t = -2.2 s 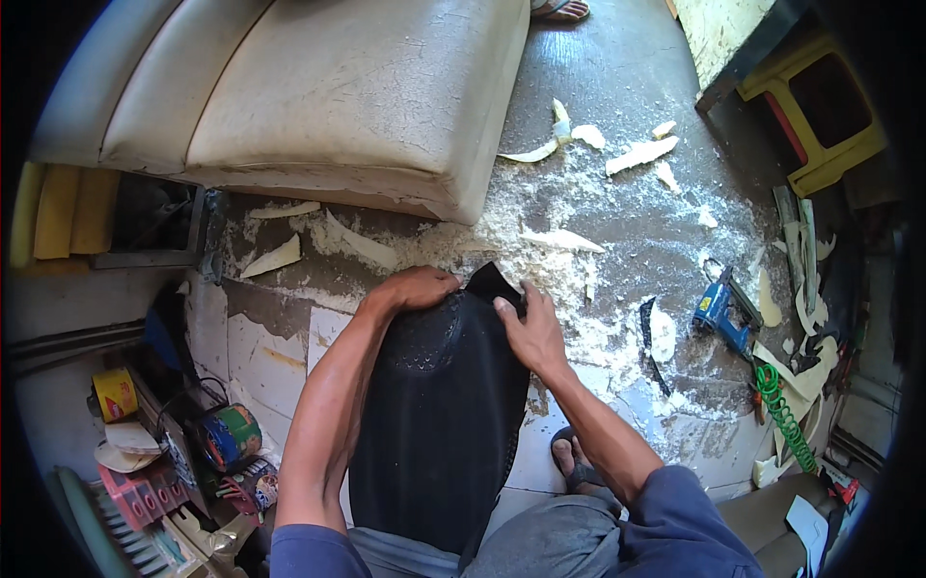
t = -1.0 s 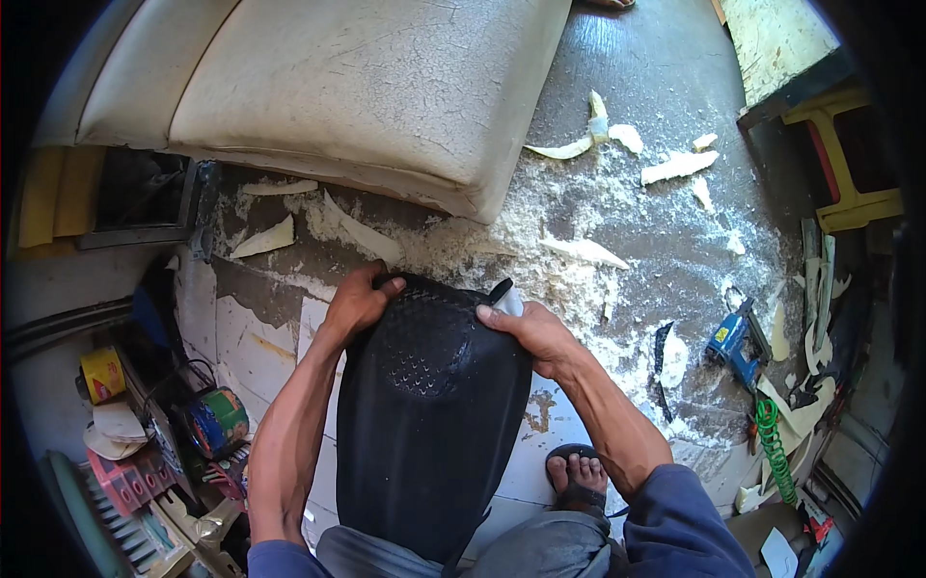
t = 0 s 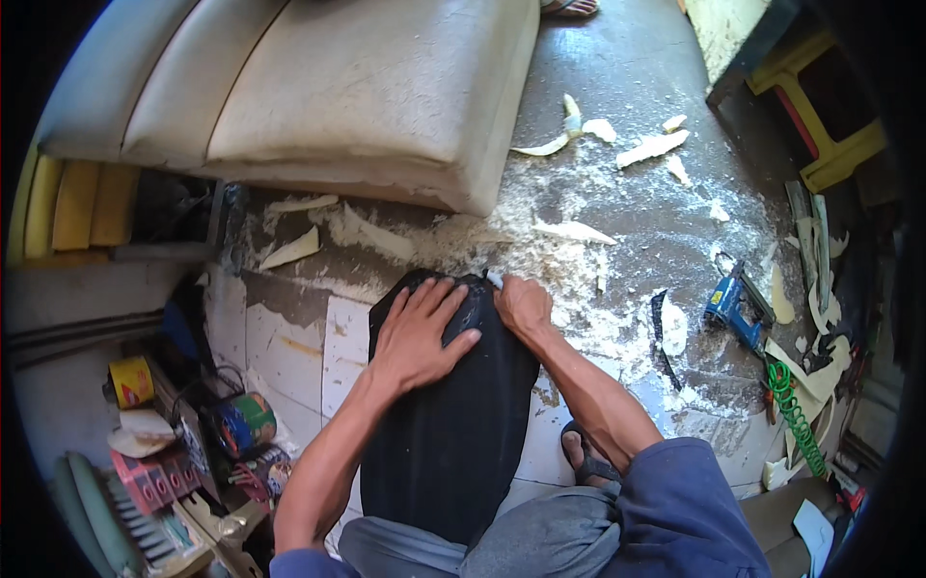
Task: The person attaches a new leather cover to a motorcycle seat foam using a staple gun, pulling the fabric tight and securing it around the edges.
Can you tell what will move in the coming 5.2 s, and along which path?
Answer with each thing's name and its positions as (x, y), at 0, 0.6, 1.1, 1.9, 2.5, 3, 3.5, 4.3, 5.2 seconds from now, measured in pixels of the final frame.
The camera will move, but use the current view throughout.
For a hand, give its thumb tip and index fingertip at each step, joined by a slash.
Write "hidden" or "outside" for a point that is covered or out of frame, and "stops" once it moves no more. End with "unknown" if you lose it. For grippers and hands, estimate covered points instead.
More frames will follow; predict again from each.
motorcycle seat with black leather cover: (446, 412) (443, 418) (441, 415) (434, 426) (379, 465) (427, 468) (404, 507) (408, 508) (473, 513)
blue pneumatic staple gun: (736, 306) (736, 306) (736, 306) (736, 306) (736, 306) (736, 306) (736, 306) (736, 306) (748, 283)
left hand: (474, 334)/(461, 290) (452, 273)/(452, 277) (433, 251)/(429, 252) (465, 281)/(461, 286) (322, 386)/(327, 383) (406, 566)/(413, 550) (383, 515)/(357, 513) (515, 438)/(514, 412) (503, 412)/(493, 417)
right hand: (494, 291)/(506, 290) (429, 295)/(443, 264) (453, 278)/(456, 284) (447, 267)/(460, 264) (423, 268)/(444, 254) (458, 246)/(466, 244) (509, 252)/(511, 253) (507, 324)/(510, 325) (743, 295)/(754, 269)

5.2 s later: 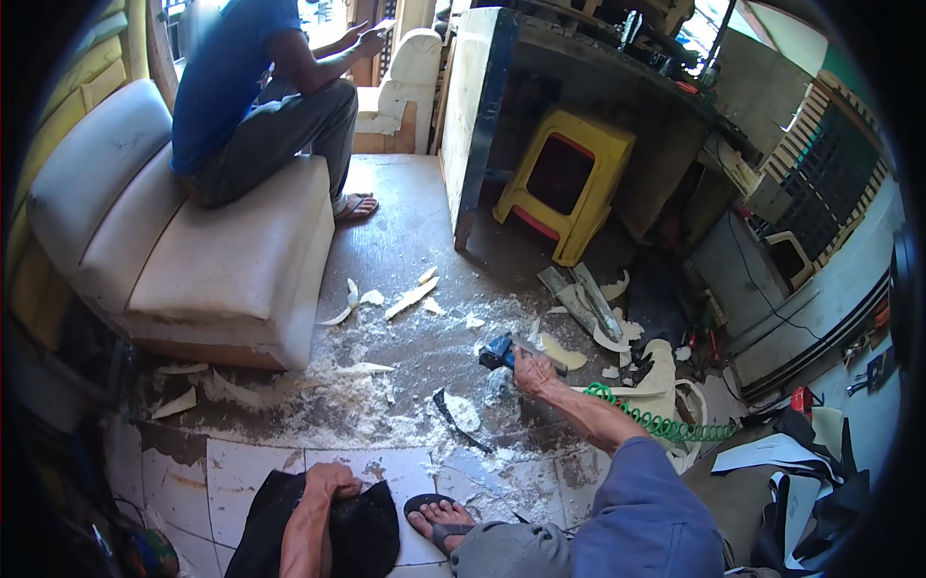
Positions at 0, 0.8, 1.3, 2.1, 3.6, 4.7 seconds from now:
motorcycle seat with black leather cover: (321, 542) (309, 553) outside hidden outside outside
blue pneumatic staple gun: (514, 355) (558, 256) (531, 349) hidden (496, 420) (496, 420)
left hand: (346, 504)/(344, 515) (320, 492)/(333, 505) (341, 506)/(338, 507) (183, 503)/(185, 502) outside outside
right hand: (519, 367)/(522, 345) (567, 271)/(567, 260) (538, 361)/(533, 344) unknown

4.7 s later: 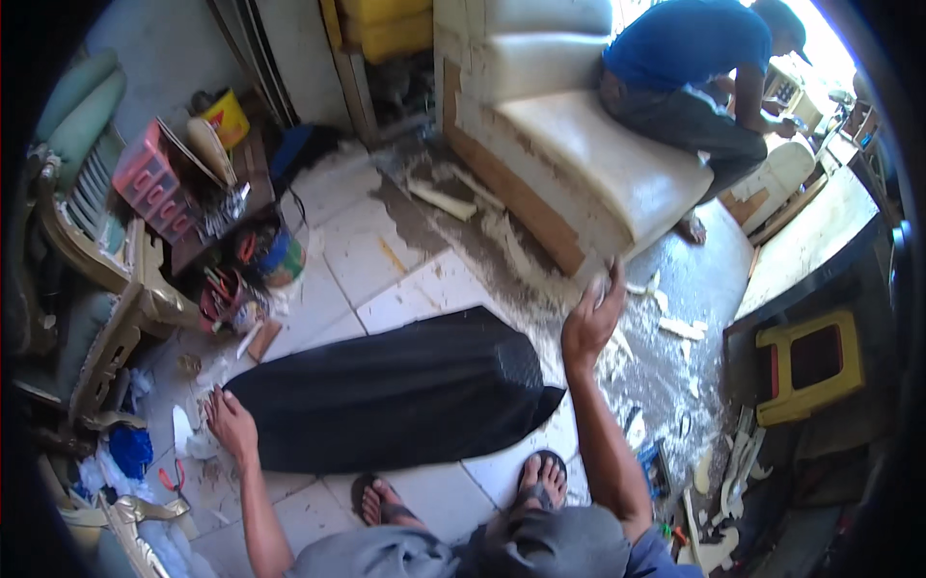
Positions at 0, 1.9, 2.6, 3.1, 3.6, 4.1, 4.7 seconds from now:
motorcycle seat with black leather cover: (394, 396) (354, 382) (364, 364) (384, 400) (388, 400) (385, 391) (383, 375)
left hand: (242, 379)/(235, 373) (407, 395)/(390, 361) unknown
right hand: (560, 300)/(572, 285) (409, 364)/(404, 338) (412, 325)/(415, 322) (417, 349)/(418, 345) (408, 341)/(406, 337) (410, 349)/(409, 347) (405, 326)/(404, 326)

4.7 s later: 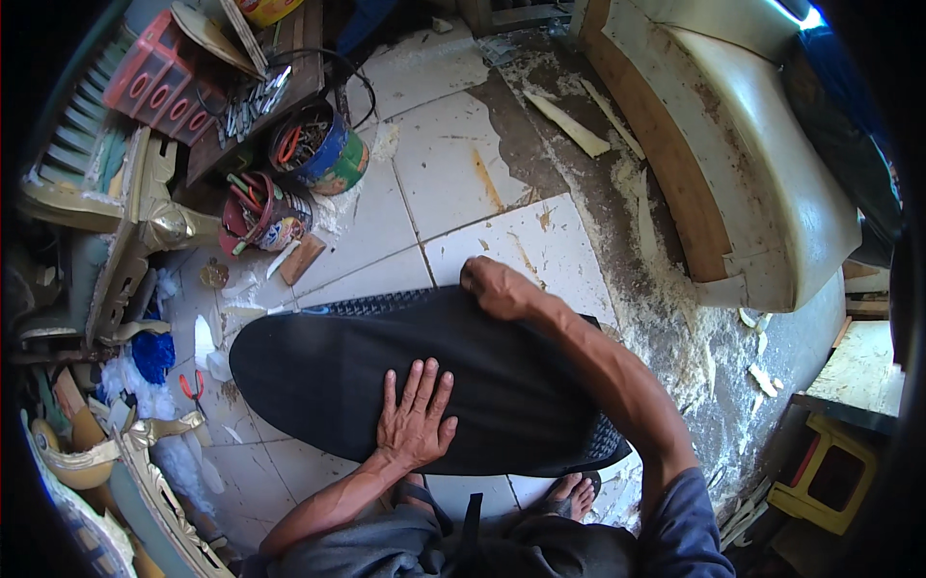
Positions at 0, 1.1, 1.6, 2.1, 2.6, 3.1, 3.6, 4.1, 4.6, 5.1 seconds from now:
motorcycle seat with black leather cover: (424, 383) (421, 386) (432, 379) (439, 384) (449, 383) (469, 392) (421, 389) (455, 381) (474, 391) (474, 391)
right hand: (465, 287)/(464, 282) (445, 307)/(471, 300) (475, 304)/(501, 303) (488, 313)/(519, 309) (463, 371)/(476, 329) (600, 402)/(625, 374) (616, 382)/(623, 379) (626, 361)/(612, 360) (642, 509)/(667, 499) (645, 508)/(671, 492)

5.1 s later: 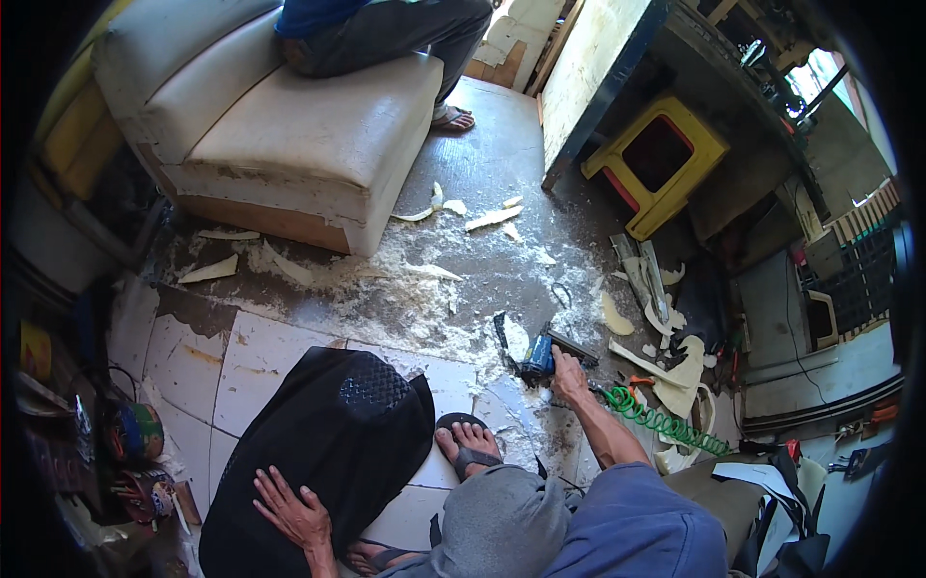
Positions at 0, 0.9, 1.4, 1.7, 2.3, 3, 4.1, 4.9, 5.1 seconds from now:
motorcycle seat with black leather cover: (315, 465) (301, 493) (185, 457) (328, 490) (341, 495) (300, 491) (300, 505) stops
left hand: (299, 488)/(271, 471) (210, 575)/outside unknown
right hand: (558, 376)/(556, 346) (380, 339)/(393, 350) (380, 178)/(331, 205) (463, 297)/(439, 345) (480, 349)/(470, 299) (427, 382)/(411, 312) (466, 319)/(385, 322) (473, 339)/(413, 345) (510, 342)/(514, 326)

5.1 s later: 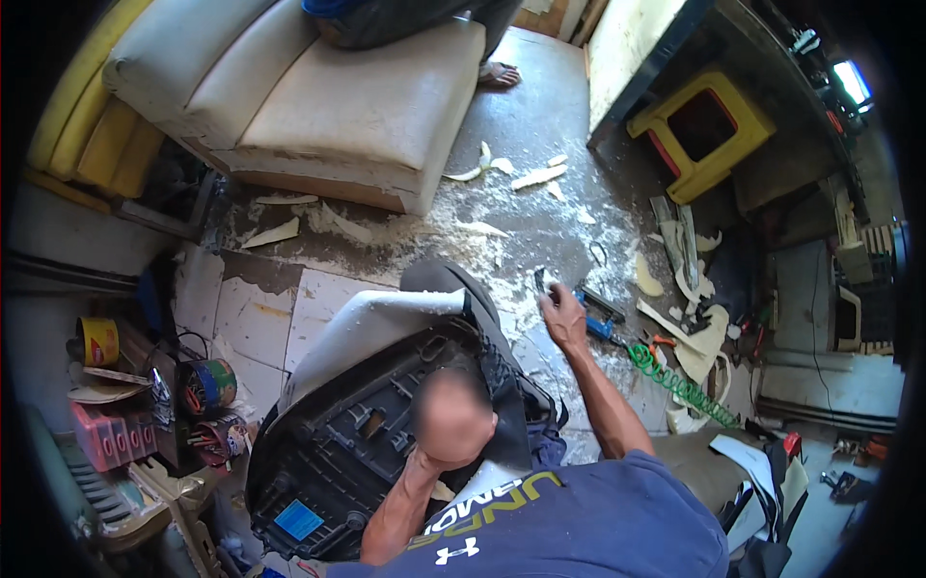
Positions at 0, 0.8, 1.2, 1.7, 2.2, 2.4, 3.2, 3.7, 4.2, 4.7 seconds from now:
motorcycle seat with black leather cover: (379, 433) (367, 448) (370, 447) (370, 441) (368, 447) (367, 442) (354, 441) (358, 447) (358, 444) (365, 444)
blue pneumatic staple gun: (593, 315) (553, 318) (521, 415) (496, 423) (498, 428) (495, 423) (563, 348) (551, 363) (491, 413) (481, 417)
left hand: (492, 415)/(464, 433) (482, 412)/(480, 420) (490, 410)/(489, 417) (499, 407)/(497, 413) (492, 405)/(490, 411) (494, 402)/(490, 404) (459, 393)/(456, 404) (468, 398)/(464, 411) (476, 397)/(472, 408) (493, 396)/(491, 396)
right hand: (543, 299)/(548, 283) (570, 327)/(572, 321) (569, 402)/(545, 376) (556, 400)/(550, 384) (553, 403)/(547, 384) (550, 396)/(546, 380) (573, 352)/(577, 345) (574, 364)/(574, 348) (550, 392)/(542, 372) (548, 390)/(543, 376)

